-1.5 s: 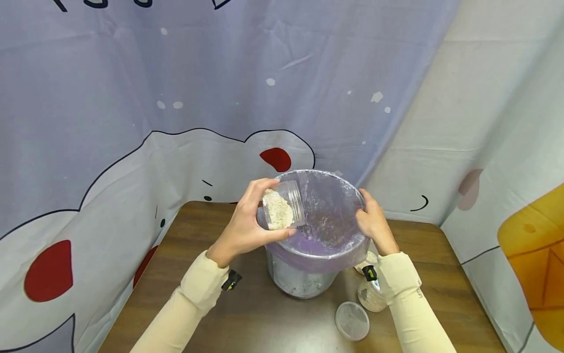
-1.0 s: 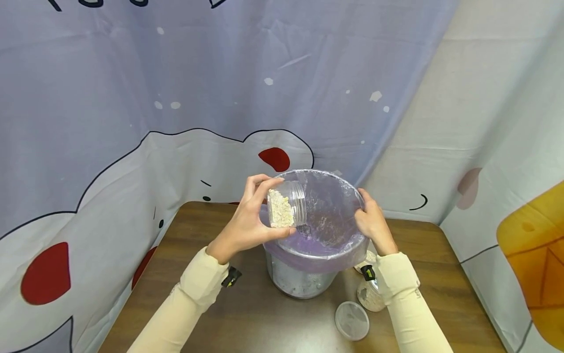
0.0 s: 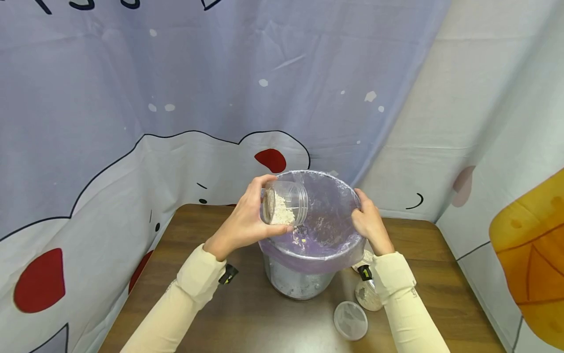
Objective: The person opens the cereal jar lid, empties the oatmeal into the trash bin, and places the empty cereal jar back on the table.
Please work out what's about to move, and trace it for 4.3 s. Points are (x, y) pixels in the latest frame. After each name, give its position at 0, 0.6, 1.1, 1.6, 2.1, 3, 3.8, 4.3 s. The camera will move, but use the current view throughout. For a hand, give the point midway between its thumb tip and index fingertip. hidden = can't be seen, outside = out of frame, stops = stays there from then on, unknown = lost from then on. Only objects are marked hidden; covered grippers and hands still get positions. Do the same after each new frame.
short clear plastic jar: (285, 204) (286, 202) (288, 200) (290, 200) (291, 202) (294, 207) (292, 215) (291, 216)
left hand: (281, 202) (285, 199) (288, 198) (292, 196) (295, 199) (298, 204) (299, 215) (298, 216)

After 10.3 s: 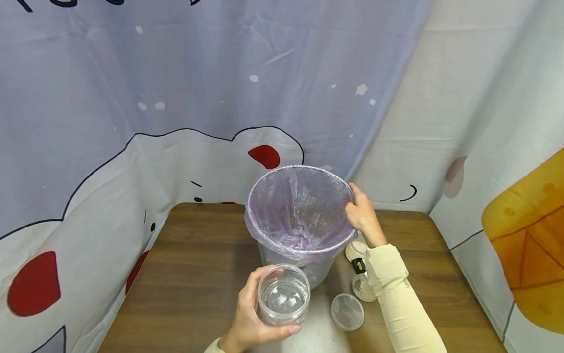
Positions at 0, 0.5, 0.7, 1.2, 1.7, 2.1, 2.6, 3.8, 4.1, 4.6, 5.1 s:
short clear plastic jar: (283, 295) (298, 296) (304, 294) (314, 294) (322, 296) (322, 297) (322, 304) (319, 316) (318, 319) (317, 323) (317, 324)
left hand: (284, 294) (297, 295) (303, 294) (313, 294) (320, 296) (321, 297) (322, 303) (317, 314) (316, 317) (315, 320) (314, 320)

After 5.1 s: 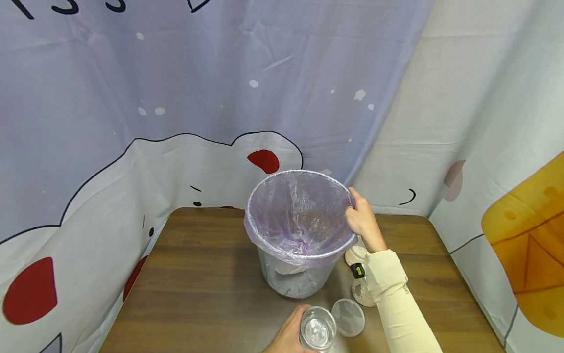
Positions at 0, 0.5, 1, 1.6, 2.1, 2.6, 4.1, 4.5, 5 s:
left hand: (314, 326) (315, 325) (315, 325) (315, 323) (315, 323) (315, 323) (341, 302) (347, 299) (346, 299)
right hand: (346, 196) (345, 196) (345, 197) (342, 192) (356, 189) (361, 224) (363, 264) (367, 263) (362, 268)

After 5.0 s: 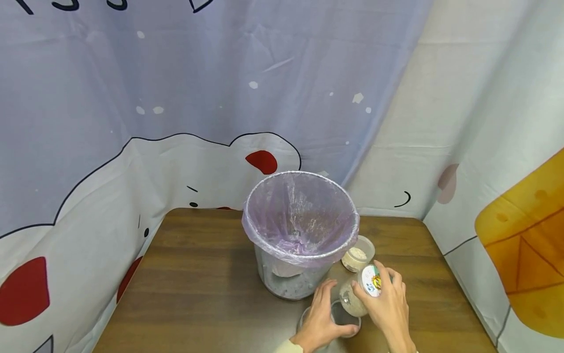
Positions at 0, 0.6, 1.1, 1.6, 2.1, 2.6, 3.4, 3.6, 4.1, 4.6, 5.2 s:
tall clear jar of oatmeal: (360, 293) (346, 306) (333, 314) (319, 314) (311, 315) (311, 316) (309, 317) (310, 318) (309, 318) (306, 323) (302, 325)
jar lid with colorful label: (373, 280) (359, 295) (348, 304) (340, 304) (333, 305) (331, 306) (330, 309) (330, 308) (330, 309) (325, 314) (319, 320)
left hand: (343, 299) (342, 304) (328, 310) (313, 313) (308, 315) (308, 316) (311, 318) (311, 317) (308, 316) (310, 320) (303, 323)
right hand: (359, 269) (345, 281) (333, 289) (329, 287) (318, 286) (316, 286) (315, 289) (314, 289) (316, 290) (311, 298) (302, 306)

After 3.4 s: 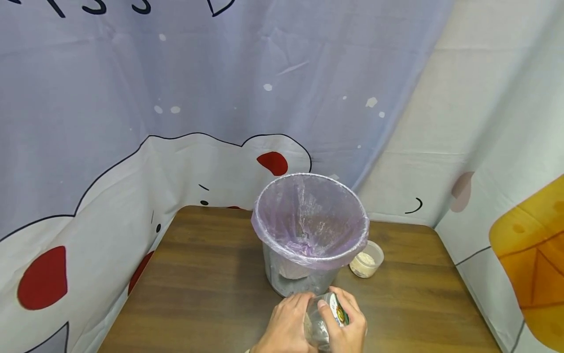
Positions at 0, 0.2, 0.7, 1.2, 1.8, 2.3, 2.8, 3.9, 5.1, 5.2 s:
tall clear jar of oatmeal: (316, 319) (316, 319) (316, 319) (312, 324) (308, 327) (307, 329) (306, 329) (301, 320) (299, 326) (298, 327)
jar lid with colorful label: (337, 311) (337, 310) (337, 311) (332, 316) (325, 322) (325, 324) (327, 325) (325, 316) (322, 320) (321, 323)
left hand: (317, 320) (317, 319) (314, 318) (317, 322) (309, 324) (308, 324) (307, 323) (299, 316) (300, 323) (301, 326)
right hand: (322, 291) (322, 291) (323, 292) (318, 300) (309, 307) (308, 308) (309, 307) (315, 296) (307, 311) (306, 314)

